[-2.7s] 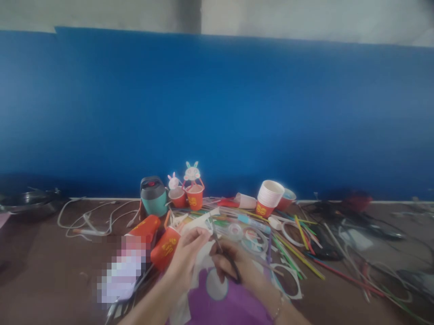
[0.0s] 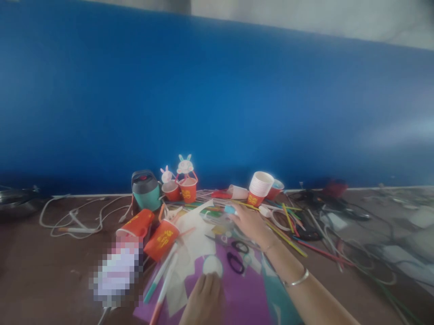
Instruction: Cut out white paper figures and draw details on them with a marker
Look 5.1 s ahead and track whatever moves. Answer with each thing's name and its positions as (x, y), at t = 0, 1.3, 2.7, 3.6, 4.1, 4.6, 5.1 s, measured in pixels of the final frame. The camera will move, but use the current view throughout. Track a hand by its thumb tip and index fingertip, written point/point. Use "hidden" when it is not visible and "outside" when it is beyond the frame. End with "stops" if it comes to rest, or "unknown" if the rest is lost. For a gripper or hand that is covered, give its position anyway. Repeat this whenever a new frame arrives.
blue and white glue stick: hidden (223, 232) (230, 244) (235, 238) (226, 254) (226, 251) (225, 255)
left hand: (215, 295)/(221, 280) (222, 296)/(223, 280) (205, 285)/(217, 283) (210, 267)/(217, 270) (208, 241)/(210, 250) (207, 241)/(205, 254) (207, 242)/(207, 252)
right hand: (233, 214)/(230, 203) (236, 235)/(217, 237) (220, 240)/(221, 240) (227, 235)/(225, 237) (219, 256)/(214, 244) (220, 249)/(215, 241) (218, 252)/(214, 244)

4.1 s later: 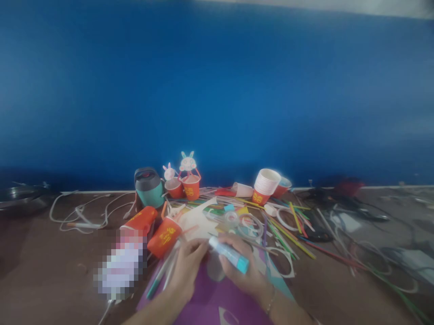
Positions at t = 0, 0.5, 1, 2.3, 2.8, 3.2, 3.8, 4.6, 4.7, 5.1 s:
blue and white glue stick: (229, 255) (229, 251) (228, 256) (228, 255) (237, 243) (254, 210) (256, 206) stops
small white paper cutout: (207, 243) (208, 243) (207, 242) (208, 243) (209, 243) (210, 244) (210, 244) (215, 252) (215, 251) (218, 237)
left hand: (210, 240)/(213, 249) (210, 240)/(208, 253) (210, 241)/(210, 251) (210, 242)/(211, 253) (209, 239)/(209, 251) (210, 241)/(210, 255) (211, 241)/(211, 253) (216, 252)/(215, 258) (216, 255)/(214, 259) (217, 273)/(222, 280)
right hand: (222, 255)/(217, 244) (223, 248)/(218, 240) (221, 252)/(216, 243) (220, 254)/(215, 245) (228, 241)/(226, 226) (253, 210)/(258, 200) (255, 207)/(265, 202) (214, 246)/(215, 250) (213, 249)/(215, 254) (217, 240)/(218, 247)

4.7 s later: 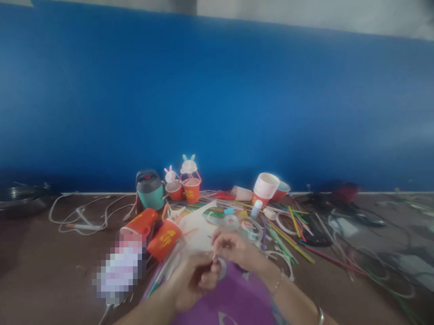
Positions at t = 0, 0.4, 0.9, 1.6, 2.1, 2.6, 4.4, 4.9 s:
small white paper cutout: (215, 255) (217, 241) (218, 250) hidden hidden hidden hidden (210, 241)
left hand: (216, 258)/(214, 262) (216, 277)/(222, 284) (227, 315)/(223, 294) (227, 318)/(227, 294) (229, 324)/(228, 301) (231, 324)/(228, 304) outside/(229, 301) (223, 309)/(224, 302)
right hand: (213, 251)/(215, 257) (217, 243)/(218, 250) (221, 252)/(220, 257) (215, 261)/(213, 268) (216, 261)/(213, 266) (216, 261)/(213, 263) (221, 278)/(216, 286) (212, 244)/(209, 247)

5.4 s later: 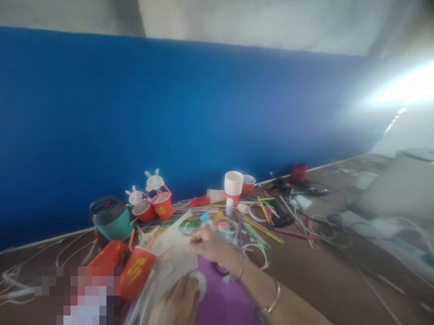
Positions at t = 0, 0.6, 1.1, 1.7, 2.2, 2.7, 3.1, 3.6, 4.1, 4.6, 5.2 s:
blue and white glue stick: (229, 209) (229, 209) (229, 209) (229, 205) (197, 227) (196, 227) (193, 226) stops
small white paper cutout: (191, 241) (196, 230) (196, 231) (186, 228) (183, 226) stops
right hand: (189, 250)/(188, 254) (198, 233)/(200, 234) (196, 234)/(197, 236) (226, 205)/(228, 204) (193, 228)/(190, 230) (192, 225)/(192, 230) (189, 223)/(187, 228) (190, 223)/(188, 225) (192, 225)/(189, 222) (190, 223)/(188, 223) (191, 226)/(189, 223)

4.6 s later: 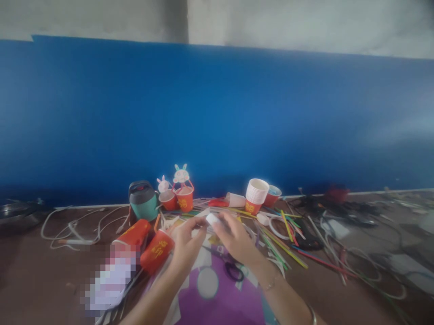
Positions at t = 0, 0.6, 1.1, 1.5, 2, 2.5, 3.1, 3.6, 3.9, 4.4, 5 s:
blue and white glue stick: (217, 225) (217, 225) (216, 226) (215, 226) (216, 226) (248, 210) (250, 215) stops
small white paper cutout: (207, 223) (206, 222) (205, 222) (204, 223) (205, 223) (206, 220) (211, 227) (213, 230) (214, 233) (212, 235) (213, 267)
left hand: (205, 226)/(209, 221) (206, 221)/(209, 222) (206, 221)/(208, 222) (206, 221)/(209, 224) (206, 221)/(208, 224) (206, 220)/(205, 223) (210, 226)/(210, 226) (213, 230)/(211, 230) (212, 232)/(212, 232) (211, 235)/(211, 236) (213, 304)/(219, 304)
right hand: (214, 221)/(210, 221) (214, 225)/(212, 221) (213, 227)/(213, 222) (213, 228)/(213, 224) (213, 226)/(212, 222) (244, 208)/(246, 204) (253, 214)/(255, 212) (219, 231)/(215, 236) (219, 231)/(215, 237) (217, 233)/(214, 239) (217, 261)/(216, 267)

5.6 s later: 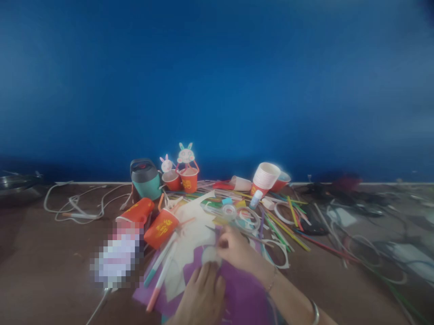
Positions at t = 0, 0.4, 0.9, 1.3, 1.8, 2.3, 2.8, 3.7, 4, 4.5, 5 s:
left hand: (222, 296)/(221, 283) (223, 293)/(221, 282) (219, 290)/(221, 281) (219, 291)/(218, 282) (218, 291)/(221, 277) (221, 286)/(220, 269) (216, 279)/(219, 262) (222, 287)/(221, 268) (217, 283)/(220, 260) (218, 294)/(220, 283) (211, 281)/(220, 277)

